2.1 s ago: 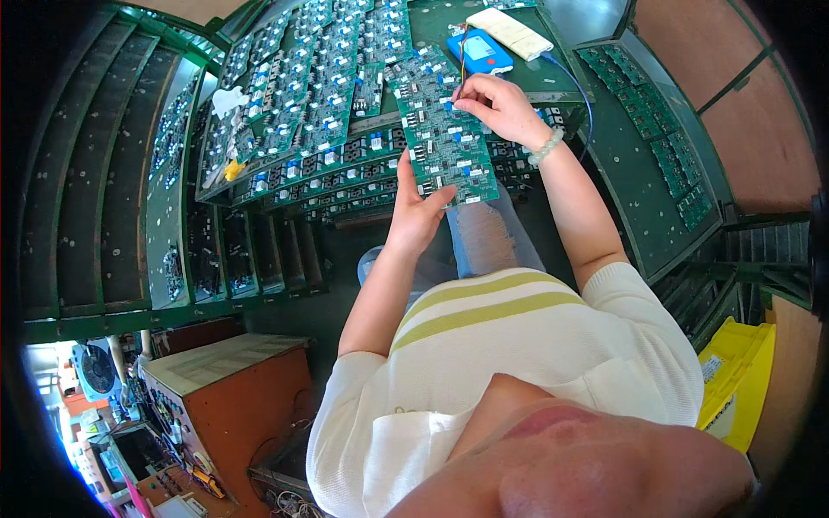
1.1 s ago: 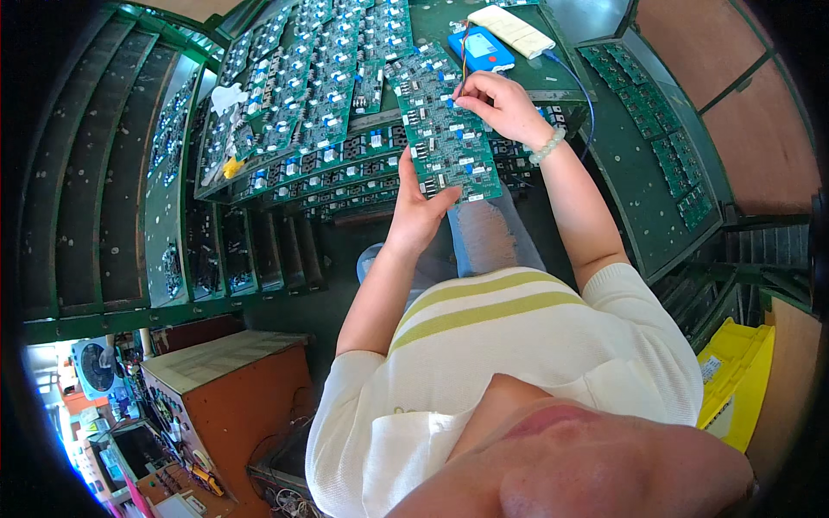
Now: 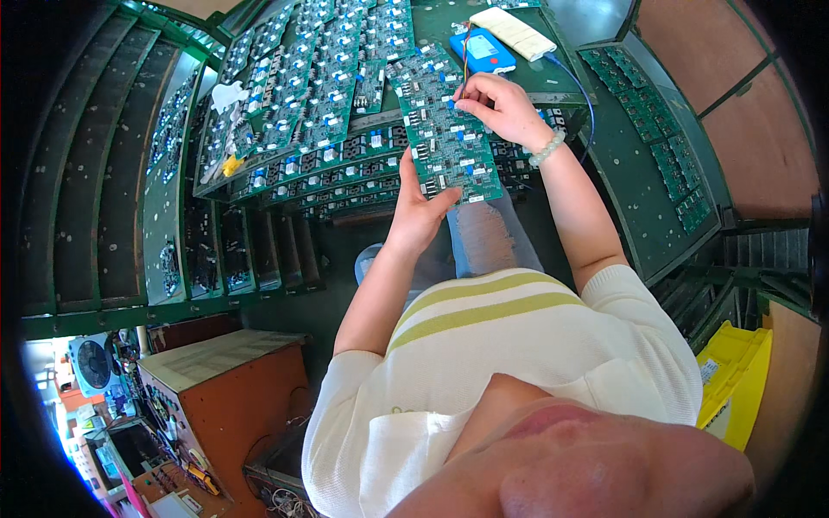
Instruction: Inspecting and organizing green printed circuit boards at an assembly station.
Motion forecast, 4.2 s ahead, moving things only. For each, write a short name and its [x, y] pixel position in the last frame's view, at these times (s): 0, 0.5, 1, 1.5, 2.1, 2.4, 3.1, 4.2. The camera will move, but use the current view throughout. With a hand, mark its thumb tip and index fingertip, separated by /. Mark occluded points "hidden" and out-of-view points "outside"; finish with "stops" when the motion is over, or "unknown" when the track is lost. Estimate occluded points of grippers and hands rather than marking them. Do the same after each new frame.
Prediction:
green circuit board panel: [443, 126] [445, 127] [441, 122] [443, 117] [445, 111] [447, 114] [452, 122] [458, 138]
multicolored test lead with connector: [465, 62] [468, 62] [480, 54] [473, 58] [472, 62] [477, 64] [482, 84] [482, 84]
right hand: [462, 106]/[468, 101] [464, 102]/[471, 99] [476, 84]/[472, 87] [468, 92]/[467, 88] [471, 103]/[470, 98] [475, 104]/[474, 101] [662, 486]/[674, 517] [709, 491]/[713, 503]

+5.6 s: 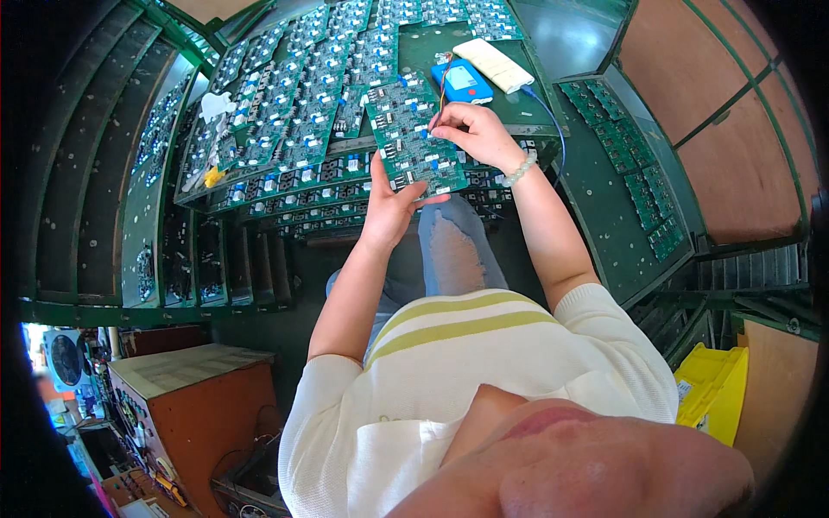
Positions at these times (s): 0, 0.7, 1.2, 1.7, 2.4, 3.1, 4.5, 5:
green circuit board panel: [413, 135] [412, 140] [408, 140] [409, 141] [406, 142] [403, 116] [399, 120] [395, 123]
left hand: [425, 187]/[395, 142] [421, 189]/[393, 144] [420, 191]/[389, 145] [420, 191]/[388, 145] [418, 192]/[388, 144] [409, 158]/[386, 116] [405, 164]/[382, 122] [402, 163]/[378, 122]

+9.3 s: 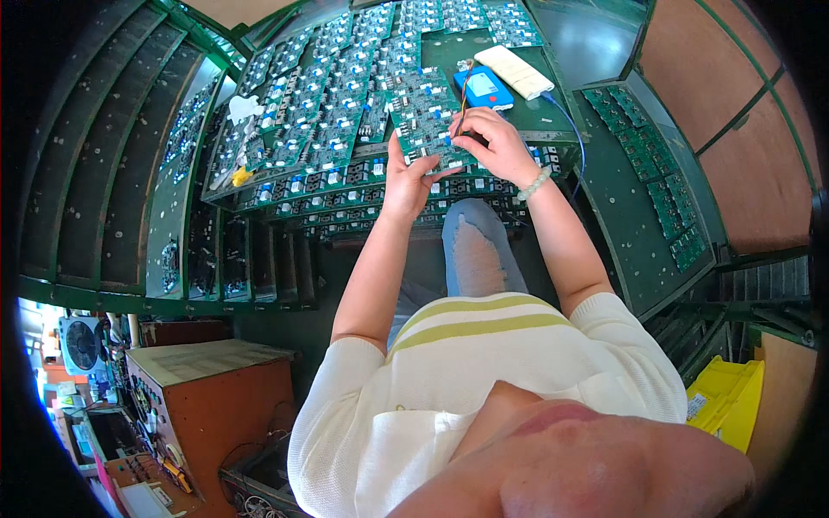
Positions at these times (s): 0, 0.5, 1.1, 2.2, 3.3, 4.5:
green circuit board panel: hidden [425, 119] [426, 121] [430, 122] [463, 55] [462, 58]
blue handheld tester: [483, 88] [483, 88] [483, 88] [478, 81] [522, 73] [542, 93]
multicolored test lead with connector: [463, 98] [463, 98] [467, 99] [493, 60] [530, 53] [560, 83]

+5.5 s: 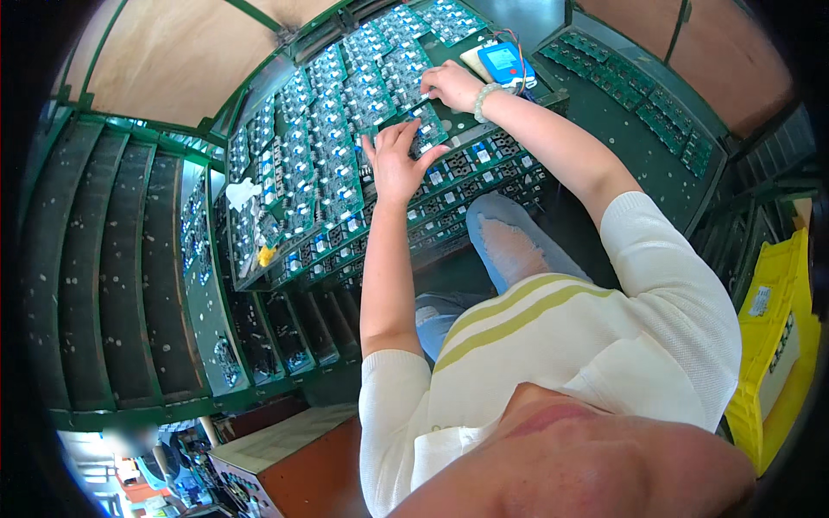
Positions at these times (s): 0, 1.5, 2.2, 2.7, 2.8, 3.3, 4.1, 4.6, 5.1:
green circuit board panel: hidden [617, 91] [605, 96] [597, 130] [599, 133] [611, 88] [445, 187] [470, 157] [456, 157]
multicolored test lead with connector: [521, 54] [521, 54] [521, 54] [521, 54] [521, 54] [521, 54] [520, 52] [488, 59] [482, 66]
left hand: [448, 151]/[420, 124] [417, 166]/[379, 137] [418, 167]/[384, 138] [420, 160]/[394, 132] [422, 160]/[397, 130] [433, 148]/[401, 122] [399, 191]/[449, 146] [497, 188]/[423, 154] [486, 185]/[413, 147]
right hand: [435, 95]/[428, 94] [616, 95]/[635, 81] [609, 103]/[622, 97] [609, 134]/[619, 129] [612, 136]/[621, 131] [629, 104]/[632, 97] [521, 90]/[540, 81] [475, 89]/[468, 87] [468, 94]/[460, 95]

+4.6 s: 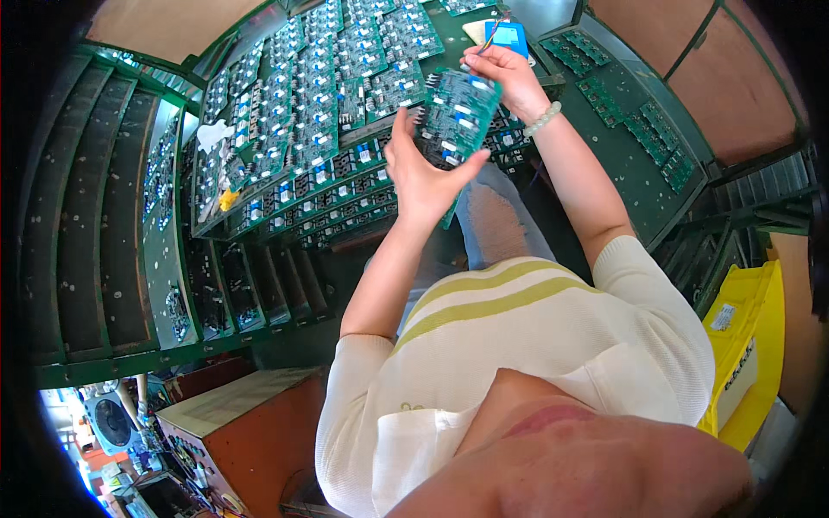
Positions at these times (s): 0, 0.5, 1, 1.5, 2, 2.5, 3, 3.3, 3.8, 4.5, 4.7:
green circuit board panel: [453, 123] [439, 122] [442, 116] [458, 138] [460, 142] [454, 144] [456, 145] stops
multicolored test lead with connector: [492, 32] [484, 38] [493, 36] [497, 39] [478, 41] [479, 43] [477, 41] [476, 44] stops
left hand: [477, 158]/[407, 111] [464, 154]/[398, 101] [470, 145]/[398, 98] [457, 151]/[411, 117] [451, 163]/[439, 130] [447, 173]/[426, 131] [455, 179]/[428, 131] [456, 180]/[429, 132] [462, 181]/[430, 134] stops
right hand: [472, 58]/[465, 55] [463, 63]/[455, 63] [466, 65]/[458, 65] [463, 75]/[456, 73] [457, 73]/[447, 78] [462, 76]/[460, 74] [464, 79]/[464, 78] [464, 83]/[465, 82] [468, 83]/[467, 82] [471, 84]/[474, 83] [469, 83]/[474, 83]

